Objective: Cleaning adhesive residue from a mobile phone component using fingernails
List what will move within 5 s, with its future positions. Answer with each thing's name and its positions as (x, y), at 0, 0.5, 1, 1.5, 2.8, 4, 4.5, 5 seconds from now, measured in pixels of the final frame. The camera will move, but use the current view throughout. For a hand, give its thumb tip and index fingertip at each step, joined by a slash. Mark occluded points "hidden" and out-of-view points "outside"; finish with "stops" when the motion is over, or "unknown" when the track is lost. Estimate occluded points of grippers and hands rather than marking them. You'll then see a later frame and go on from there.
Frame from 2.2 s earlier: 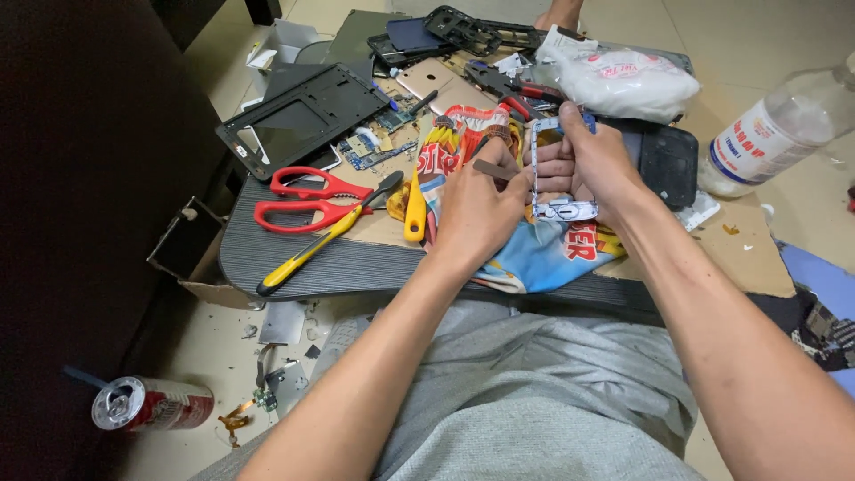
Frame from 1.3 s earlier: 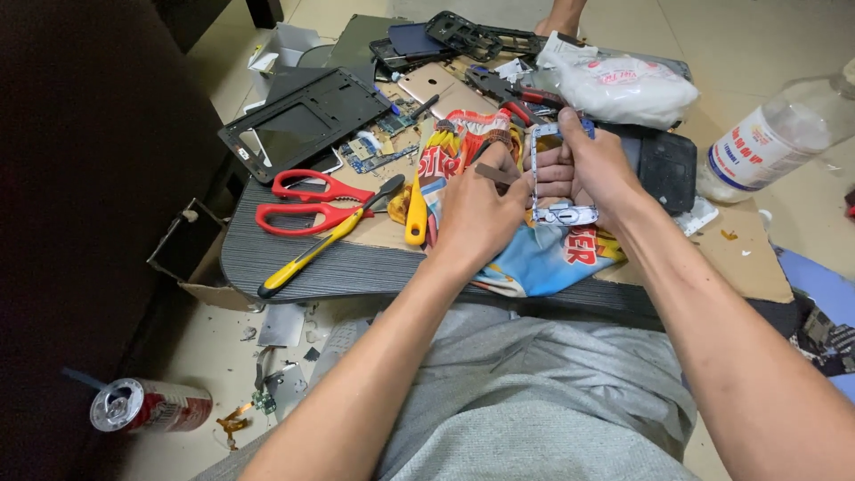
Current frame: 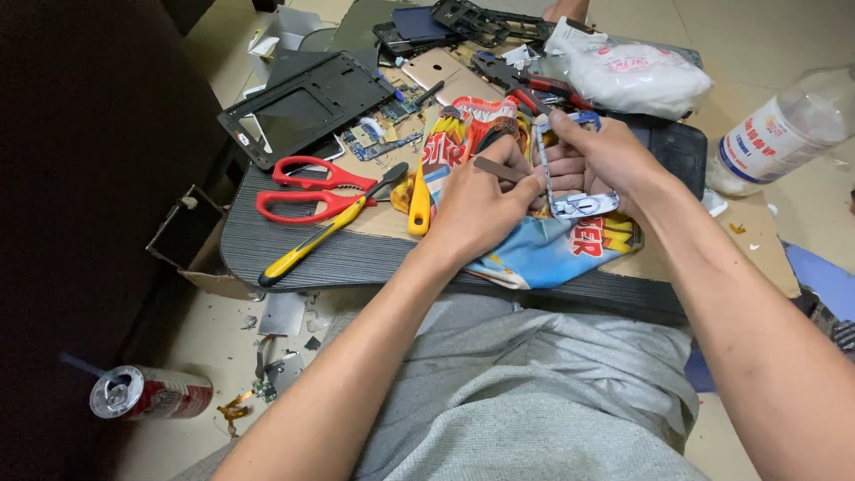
flat dark metal scraper blade: (500, 170) (510, 177) (516, 188) (511, 187) (516, 190) (524, 201) (516, 194) (516, 197)
left hand: (533, 180)/(527, 181) (538, 192)/(530, 191) (541, 203)/(533, 201) (536, 189)/(531, 195) (539, 194)/(532, 196) (544, 203)/(539, 199) (545, 194)/(535, 195) (542, 192)/(534, 195)
right hand: (554, 113)/(567, 141) (549, 121)/(557, 139) (543, 121)/(551, 139) (548, 116)/(554, 140) (551, 112)/(555, 135) (539, 117)/(545, 141) (534, 116)/(541, 131) (534, 118)/(539, 136)

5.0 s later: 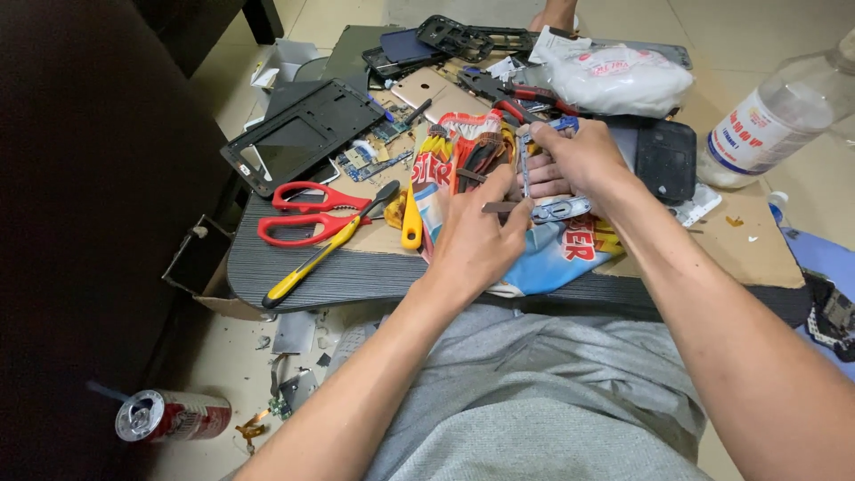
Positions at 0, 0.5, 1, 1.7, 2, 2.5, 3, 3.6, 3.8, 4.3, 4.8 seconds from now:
flat dark metal scraper blade: (504, 207) (500, 202) (498, 203) (495, 199) (497, 201) (497, 199) (496, 198) (500, 198) (496, 196) stops
right hand: (520, 129)/(527, 146) (531, 124)/(535, 144) stops

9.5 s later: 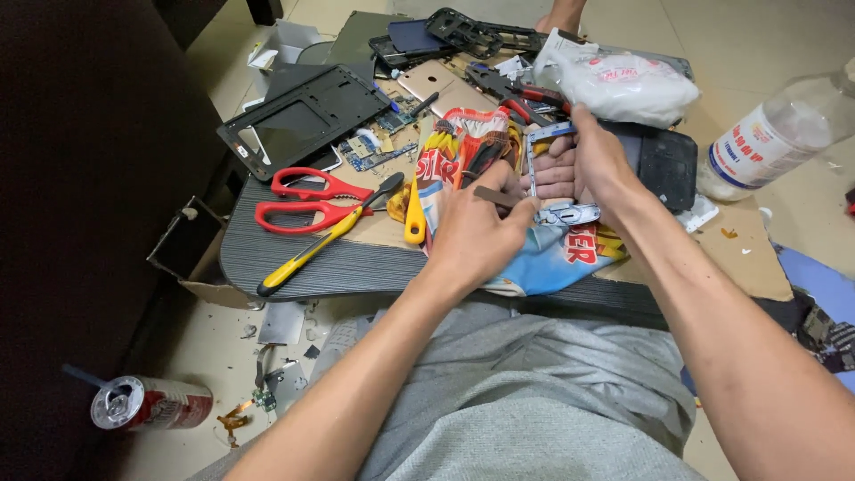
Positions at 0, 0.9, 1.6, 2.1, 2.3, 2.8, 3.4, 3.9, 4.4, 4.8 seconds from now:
blue and silver phone frame: (560, 174) (559, 175) (559, 175) (561, 174) (561, 174) (562, 173) (566, 175) (581, 174) (577, 170) (574, 170)
flat dark metal scraper blade: (497, 196) (502, 202) (510, 198) (505, 200) (511, 204) (532, 215) (538, 248) (515, 217) (505, 203) (499, 193)
left hand: (527, 205)/(518, 208) (536, 207)/(525, 206) (548, 205)/(537, 202) (551, 200)/(541, 197) (552, 205)/(541, 203) (561, 213)/(554, 211) (557, 230)/(570, 216) (521, 221)/(528, 201) (524, 205)/(513, 202) (522, 197)/(517, 204)
right hand: (555, 117)/(548, 149) (584, 108)/(563, 146) (568, 116)/(551, 149) (566, 119)/(558, 143) (568, 121)/(560, 144) (571, 121)/(565, 145) (578, 113)/(567, 147) (658, 113)/(585, 132) (650, 114)/(571, 130) (639, 113)/(570, 133)

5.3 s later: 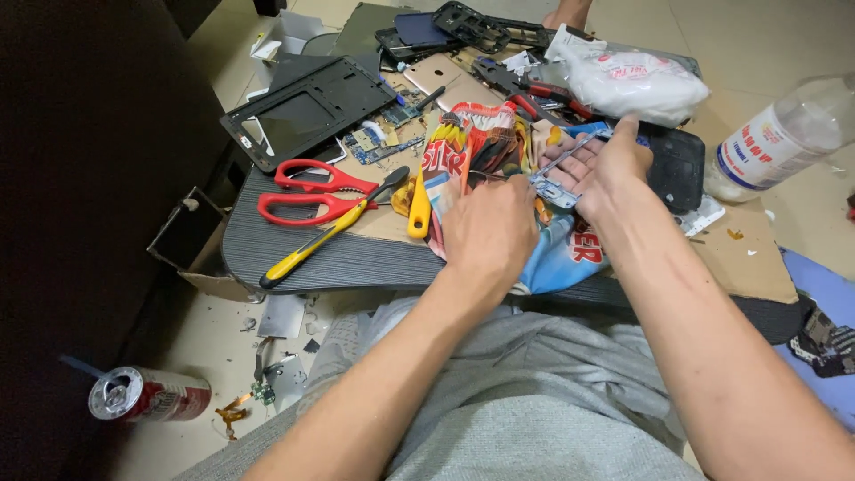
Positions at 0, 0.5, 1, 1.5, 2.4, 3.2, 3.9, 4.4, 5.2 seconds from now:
left hand: (529, 191)/(523, 203) (525, 199)/(522, 203) (524, 203)/(522, 205) (525, 204)/(523, 203) (523, 195)/(525, 203) (512, 197)/(521, 205) (522, 192)/(521, 197) (520, 194)/(525, 203) (511, 203)/(514, 197)

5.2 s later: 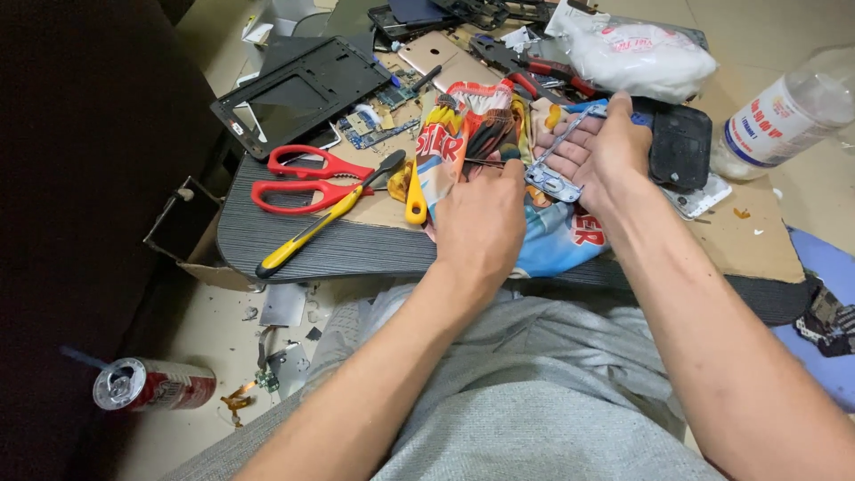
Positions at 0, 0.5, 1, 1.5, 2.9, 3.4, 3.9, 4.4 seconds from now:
flat dark metal scraper blade: (485, 163) hidden hidden hidden (519, 174) (518, 178) (488, 174) (487, 174)
left hand: (508, 187)/(511, 182) (514, 181)/(506, 184) (513, 180)/(508, 179) (515, 181)/(507, 181) (515, 185)/(509, 191) (511, 190)/(501, 200) (512, 198)/(510, 192) (512, 193)/(511, 185)
right hand: (626, 91)/(568, 111) (622, 89)/(565, 111) (620, 88)/(563, 110) (621, 86)/(563, 111) (608, 76)/(558, 112) (603, 77)/(558, 117) (596, 85)/(549, 120) (593, 86)/(548, 122)

